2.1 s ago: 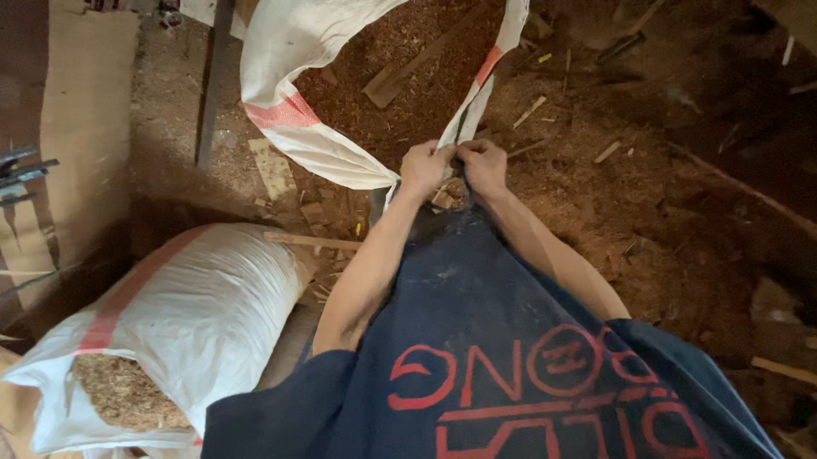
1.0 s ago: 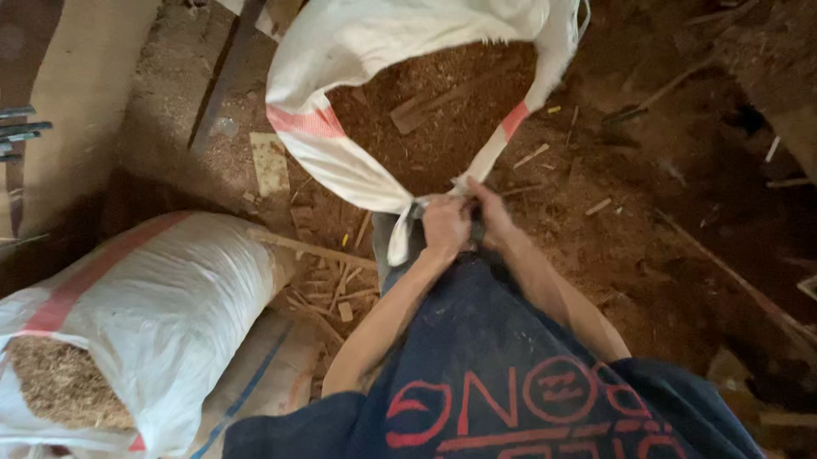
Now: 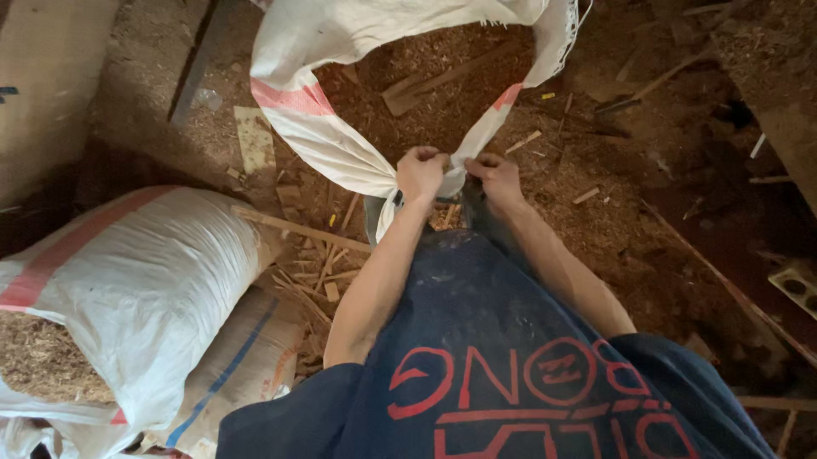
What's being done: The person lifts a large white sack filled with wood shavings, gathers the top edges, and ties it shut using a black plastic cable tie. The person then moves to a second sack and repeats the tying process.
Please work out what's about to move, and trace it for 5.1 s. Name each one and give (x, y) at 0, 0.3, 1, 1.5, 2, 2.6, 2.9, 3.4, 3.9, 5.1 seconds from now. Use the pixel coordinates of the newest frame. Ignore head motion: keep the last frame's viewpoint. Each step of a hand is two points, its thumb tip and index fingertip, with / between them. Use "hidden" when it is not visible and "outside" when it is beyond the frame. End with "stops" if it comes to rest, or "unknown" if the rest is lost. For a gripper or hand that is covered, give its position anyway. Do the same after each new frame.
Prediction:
white sack with red stripes, filled with sawdust and wood scraps: (406, 70) (411, 71) (412, 74) (406, 74) (393, 82) (401, 80) (408, 81) (421, 67) (413, 54) (403, 41)
black plastic tie strap: (462, 172) (463, 177) (466, 167) (467, 170) (469, 193) (463, 184) (465, 168) (438, 113) (403, 69) (365, 61)
left hand: (444, 154)/(436, 152) (445, 156)/(443, 151) (450, 155)/(454, 146) (458, 164)/(453, 156) (462, 171)/(464, 161) (466, 163)/(455, 170) (445, 148)/(437, 150) (419, 89)/(425, 91) (427, 143)/(396, 144) (367, 112)/(385, 110)
right hand: (469, 161)/(469, 164) (465, 163)/(466, 156) (469, 163)/(472, 154) (472, 166)/(478, 151) (481, 179)/(481, 165) (471, 178)/(476, 162) (475, 173)/(481, 161) (443, 131)/(447, 121) (402, 79)/(401, 97) (379, 108)/(382, 117)

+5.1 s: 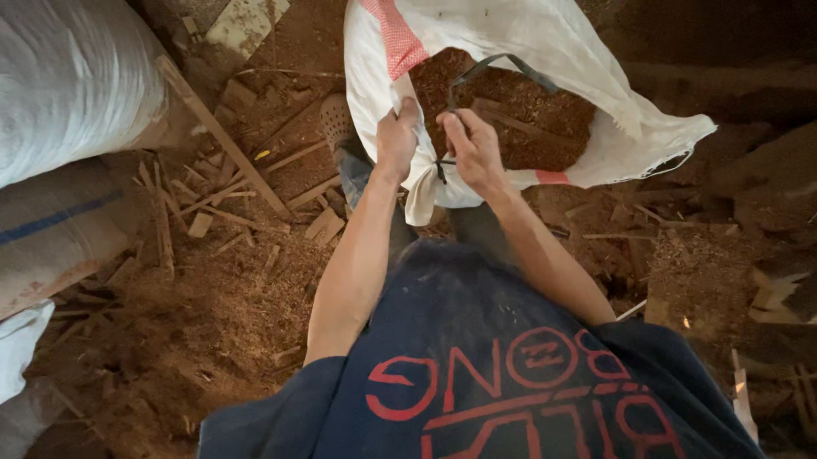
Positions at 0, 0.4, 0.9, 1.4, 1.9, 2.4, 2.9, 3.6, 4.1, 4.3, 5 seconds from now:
white sack with red stripes, filled with sawdust and wood scraps: (485, 83) (485, 72) (476, 70) (480, 68) (470, 69) (473, 75) (464, 71) (475, 68) (470, 70) (472, 67) (477, 67)
black plastic tie strap: (472, 74) (456, 106) (453, 106) (456, 110) (443, 133) (419, 136) (425, 148) (422, 161) (418, 160) (418, 154) (456, 103)
left hand: (411, 103)/(418, 114) (426, 112)/(429, 127) (411, 114)/(422, 126) (410, 108)/(425, 121) (403, 138)/(402, 130) (404, 148)/(403, 137) (418, 153)/(411, 136) (420, 151)/(418, 150) (425, 154)/(419, 147) (416, 150)/(402, 136) (412, 122)/(415, 118)
right hand: (449, 118)/(439, 125) (451, 130)/(440, 137) (451, 126)/(441, 127) (448, 124)/(447, 114) (439, 125)/(438, 118) (419, 127)/(416, 121) (418, 142)/(412, 149) (406, 138)/(408, 147) (422, 133)/(411, 128) (430, 141)/(421, 134) (463, 114)/(460, 110)

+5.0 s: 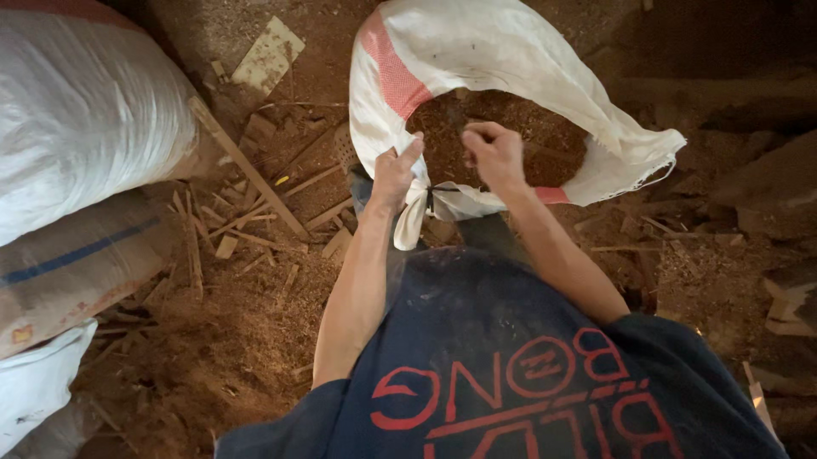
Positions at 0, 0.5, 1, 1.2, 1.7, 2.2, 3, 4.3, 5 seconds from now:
white sack with red stripes, filled with sawdust and wood scraps: (479, 92) (476, 94) (475, 94) (478, 89) (483, 77) (496, 93) (476, 89) (485, 105) (507, 114)
black plastic tie strap: (461, 125) (423, 173) (420, 163) (414, 152) (443, 115) (450, 115) (543, 213) (516, 246) (507, 247)
left hand: (419, 143)/(422, 140) (420, 171)/(412, 159) (405, 151)/(397, 152) (403, 148)/(390, 142) (449, 122)/(427, 102) (473, 217)/(454, 166) (434, 172)/(427, 152) (510, 191)/(484, 192) (521, 211)/(487, 212)
right hand: (467, 134)/(464, 131) (418, 155)/(413, 162) (420, 155)/(414, 161) (425, 151)/(424, 153) (446, 139)/(442, 130) (414, 11)/(408, 15) (573, 208)/(568, 221) (537, 255)/(532, 252) (522, 246)/(515, 246)

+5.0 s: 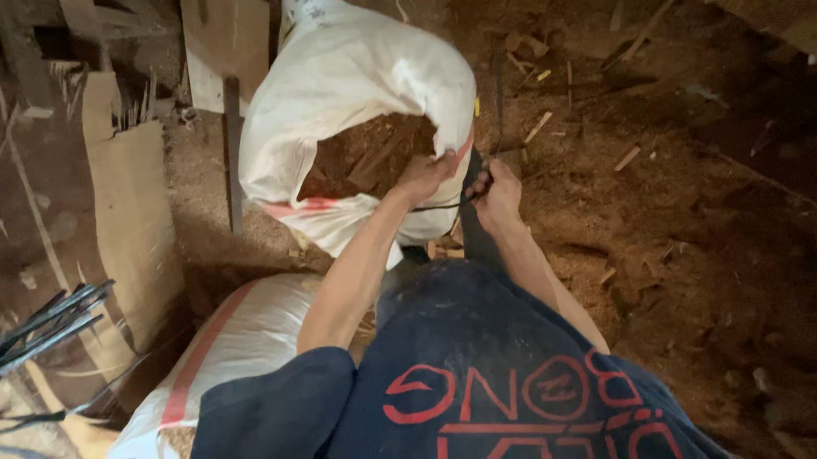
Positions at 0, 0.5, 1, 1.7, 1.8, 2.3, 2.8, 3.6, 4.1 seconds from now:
white sack with red stripes, filled with sawdust and wood scraps: (357, 125) (360, 117) (354, 124) (372, 125) (371, 123) (367, 125) (367, 125) (368, 128) (382, 107)
black plastic tie strap: (485, 176) (483, 157) (472, 162) (466, 183) (466, 182) (458, 191) (459, 182) (417, 137) (433, 124)
left hand: (454, 148)/(451, 168) (464, 141)/(457, 165) (469, 159)/(457, 164) (461, 164)/(457, 164) (459, 166)/(456, 162) (465, 178)/(465, 171) (444, 138)/(445, 141) (389, 133)/(375, 122) (358, 175)/(322, 185)
right hand: (495, 159)/(488, 168) (480, 164)/(471, 164) (473, 168)/(470, 170) (463, 164)/(456, 164) (467, 161)/(456, 166) (480, 143)/(460, 162) (464, 154)/(456, 155) (476, 136)/(476, 129) (437, 125)/(442, 132)

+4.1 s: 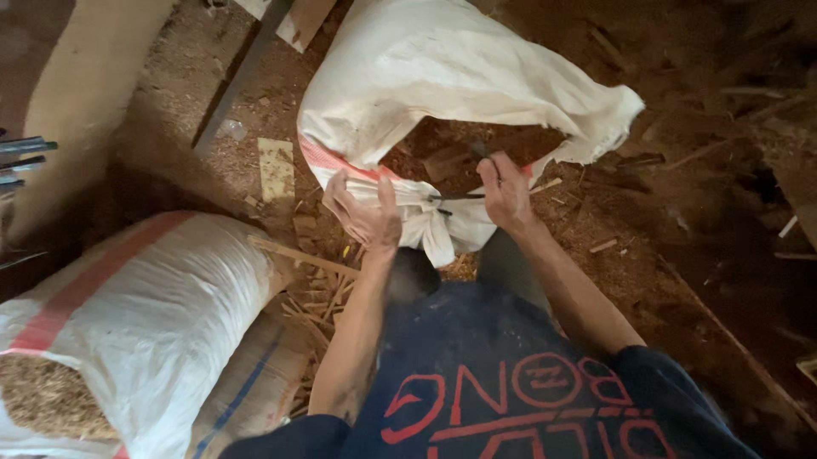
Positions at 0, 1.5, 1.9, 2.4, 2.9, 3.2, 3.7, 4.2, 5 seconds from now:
white sack with red stripes, filled with sawdust and wood scraps: (440, 121) (380, 125) (392, 124) (410, 116) (412, 119) (397, 118) (402, 119) (400, 122) (387, 130)
black plastic tie strap: (480, 159) (423, 146) (370, 224) (387, 141) (395, 123) (391, 130) (384, 139) (413, 108) (397, 140)
left hand: (387, 177)/(343, 169) (358, 160)/(341, 155) (380, 162)/(362, 162) (384, 161)/(385, 154) (389, 157)/(393, 156) (384, 154)/(390, 149) (391, 158)/(393, 157) (380, 148)/(387, 141) (401, 173)/(408, 170)
right hand: (485, 163)/(484, 170) (437, 168)/(425, 165) (394, 194)/(382, 189) (401, 155)/(402, 160) (408, 143)/(404, 146) (410, 149)/(408, 152) (402, 144)/(398, 149) (421, 135)/(419, 142) (396, 144)/(397, 140)

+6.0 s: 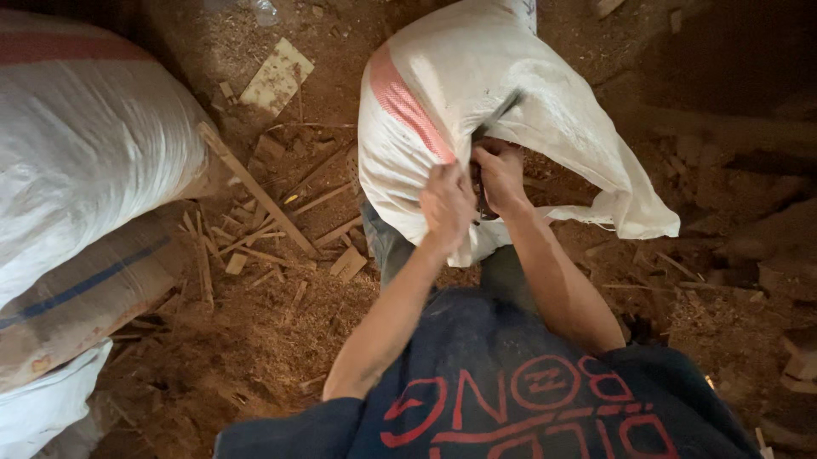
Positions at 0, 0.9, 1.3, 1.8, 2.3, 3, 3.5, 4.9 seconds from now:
white sack with red stripes, filled with sawdust and wood scraps: (485, 125) (490, 121) (489, 123) (492, 126) (501, 134) (494, 140) (503, 149) (499, 117)
black plastic tie strap: (481, 133) (453, 162) (425, 140) (457, 133) (423, 67) (565, 167) (576, 177) (411, 15)
left hand: (463, 170)/(462, 169) (443, 164)/(441, 167) (415, 134)/(405, 131) (469, 169)/(458, 151) (511, 229)/(482, 175) (518, 224)/(485, 163) (512, 188)/(498, 158) (498, 179)/(501, 164)
right hand: (475, 146)/(467, 149) (468, 157)/(453, 167) (494, 138)/(493, 127) (464, 159)/(463, 155) (419, 86)/(418, 102) (578, 190)/(575, 217) (594, 199)/(593, 222) (415, 27)/(424, 55)

